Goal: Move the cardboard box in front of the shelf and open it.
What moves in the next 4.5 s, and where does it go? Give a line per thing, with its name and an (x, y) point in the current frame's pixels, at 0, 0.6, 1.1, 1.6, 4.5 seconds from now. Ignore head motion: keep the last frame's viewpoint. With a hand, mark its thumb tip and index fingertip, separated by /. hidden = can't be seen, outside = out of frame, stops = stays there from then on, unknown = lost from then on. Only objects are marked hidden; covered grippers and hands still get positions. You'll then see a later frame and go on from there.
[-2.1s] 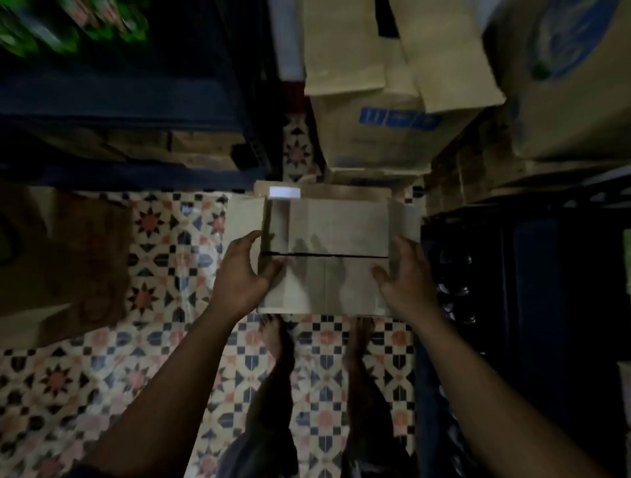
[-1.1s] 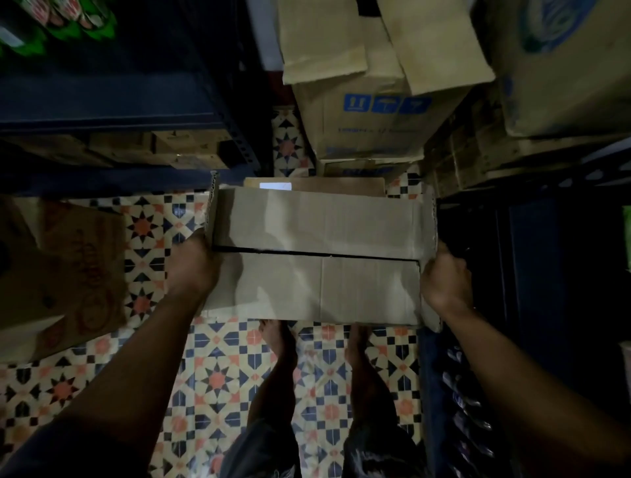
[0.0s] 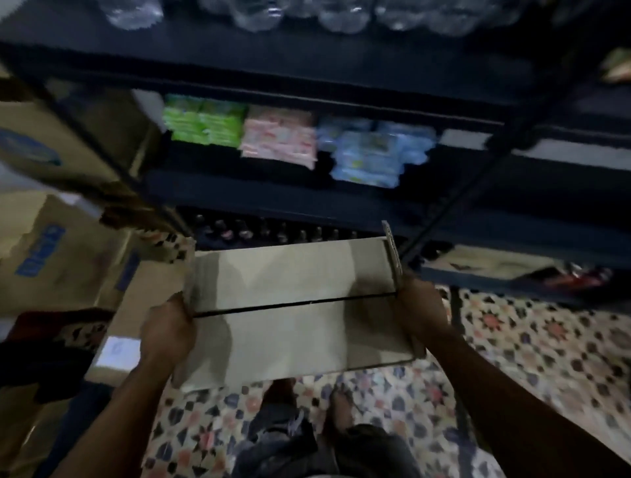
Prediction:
cardboard box: (296, 307) (524, 341) outside outside (525, 330)
left hand: (194, 311)/(188, 309) (411, 280)/(412, 291) (502, 272)/(503, 282) (552, 270)/(541, 274) (464, 313)/(452, 309)
right hand: (395, 289)/(394, 277) outside outside outside (577, 326)/(588, 323)

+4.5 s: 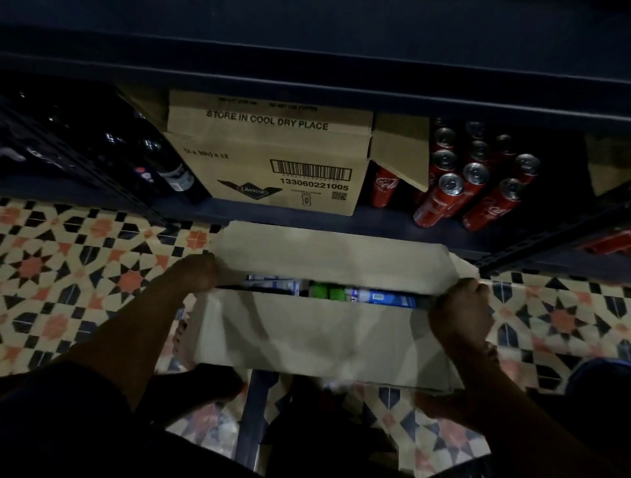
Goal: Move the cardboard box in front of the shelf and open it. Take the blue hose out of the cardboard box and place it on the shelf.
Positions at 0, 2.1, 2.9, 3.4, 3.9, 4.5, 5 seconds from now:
cardboard box: (330, 306) (322, 297) (333, 281) stops
blue tube: hidden (384, 279) (384, 279) (391, 275) (389, 274) (377, 262) (504, 98)
blue tube: hidden (388, 296) (388, 296) (393, 294) (396, 286) (393, 279) (572, 127)
left hand: (221, 273)/(213, 267) (293, 372)/(298, 358) (319, 337)/(313, 329) (369, 283)/(373, 271) (371, 286)/(370, 269) (369, 278)/(371, 266) (485, 130)/(508, 105)
right hand: (440, 297)/(463, 291) (363, 421)/(359, 387) (365, 310)/(367, 312) (387, 297)/(383, 299) (391, 291)/(389, 294) (390, 281)/(393, 280) (568, 137)/(585, 106)

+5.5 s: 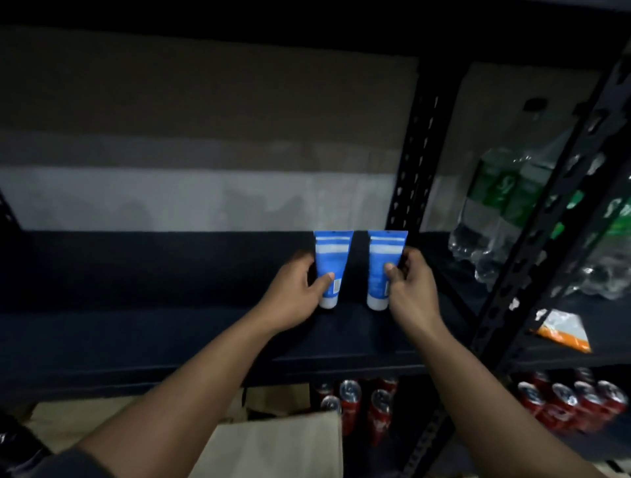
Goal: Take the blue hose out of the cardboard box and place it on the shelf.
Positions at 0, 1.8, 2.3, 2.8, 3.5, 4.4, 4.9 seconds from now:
blue tube: (332, 264) hidden hidden hidden (342, 238) stops
blue tube: (385, 266) hidden hidden hidden (378, 239) stops
blue tube: hidden outside outside outside (305, 350) (340, 269) (341, 268)
blue tube: hidden outside outside outside (363, 361) (379, 269) (380, 268)
left hand: (330, 273)/(330, 261) outside outside outside (294, 384)/(296, 362) (343, 281)/(335, 259) (337, 280)/(319, 255)
right hand: (386, 264)/(385, 249) outside unknown

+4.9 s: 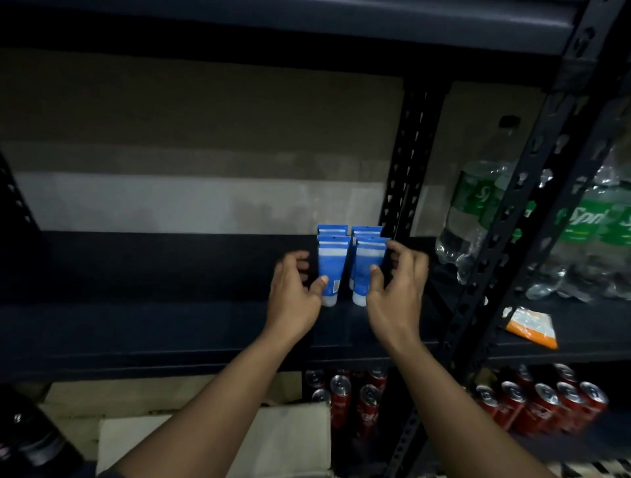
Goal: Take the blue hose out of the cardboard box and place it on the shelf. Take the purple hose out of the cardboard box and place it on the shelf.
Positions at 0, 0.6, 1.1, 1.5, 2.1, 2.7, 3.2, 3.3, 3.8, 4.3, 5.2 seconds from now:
purple tube: outside outside outside outside outside (231, 337) (242, 274) (241, 273) (243, 269) (255, 249) hidden
purple tube: outside outside outside outside outside (276, 351) (283, 274) (283, 273) (286, 267) (289, 247) hidden
left hand: (324, 277)/(308, 255) outside outside outside outside (218, 357)/(214, 327) (230, 281)/(228, 262) (231, 281)/(230, 262) (242, 289)/(230, 274) (253, 269)/(244, 252) outside
right hand: (375, 267)/(384, 242) outside outside outside outside (282, 346)/(278, 332) (287, 266)/(283, 253) (286, 265)/(282, 251) (271, 288)/(292, 256) (282, 269)/(297, 243) outside

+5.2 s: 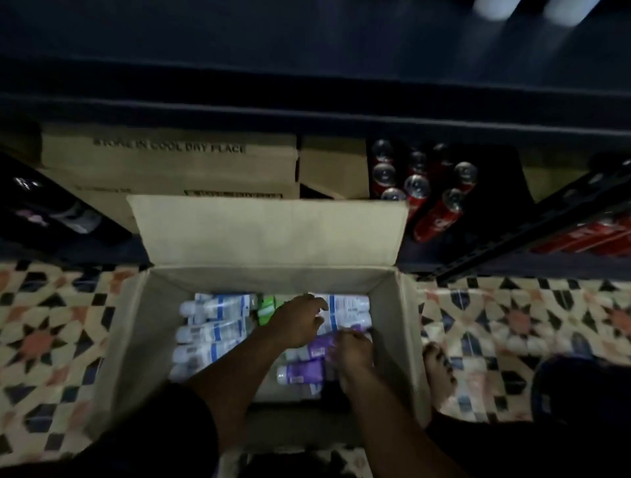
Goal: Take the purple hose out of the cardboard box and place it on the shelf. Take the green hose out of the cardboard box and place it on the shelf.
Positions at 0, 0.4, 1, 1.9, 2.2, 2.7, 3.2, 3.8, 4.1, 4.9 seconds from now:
purple tube: (320, 346) (343, 341) (322, 305) outside outside outside outside outside outside outside
purple tube: (304, 373) (318, 362) (337, 347) (413, 27) outside outside outside outside outside outside
left hand: (321, 316)/(326, 305) (323, 349)/(329, 325) (312, 332)/(307, 304) (294, 68)/outside outside outside outside outside outside (264, 310)/(261, 299)

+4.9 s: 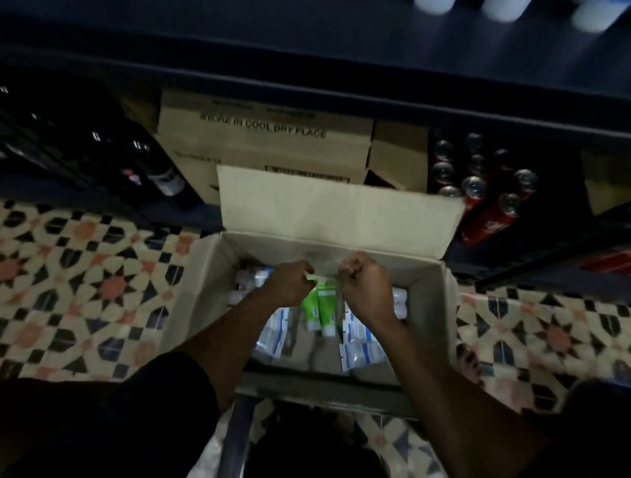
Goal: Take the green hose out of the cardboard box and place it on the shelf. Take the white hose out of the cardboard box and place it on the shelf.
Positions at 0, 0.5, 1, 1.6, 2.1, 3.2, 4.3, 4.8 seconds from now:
green tube: (312, 306) (309, 294) (314, 292) (300, 220) outside outside hidden hidden
green tube: (327, 306) (328, 301) (334, 299) (345, 231) outside outside hidden hidden
left hand: (316, 283)/(312, 273) (316, 308)/(311, 299) (320, 308)/(312, 298) (299, 249)/(295, 217) outside outside (269, 271)/(278, 262) (261, 276)/(270, 264)
right hand: (344, 271)/(341, 267) (328, 302)/(334, 298) (330, 309)/(336, 303) (342, 247)/(348, 221) outside outside (294, 297)/(286, 291) (283, 307)/(284, 311)

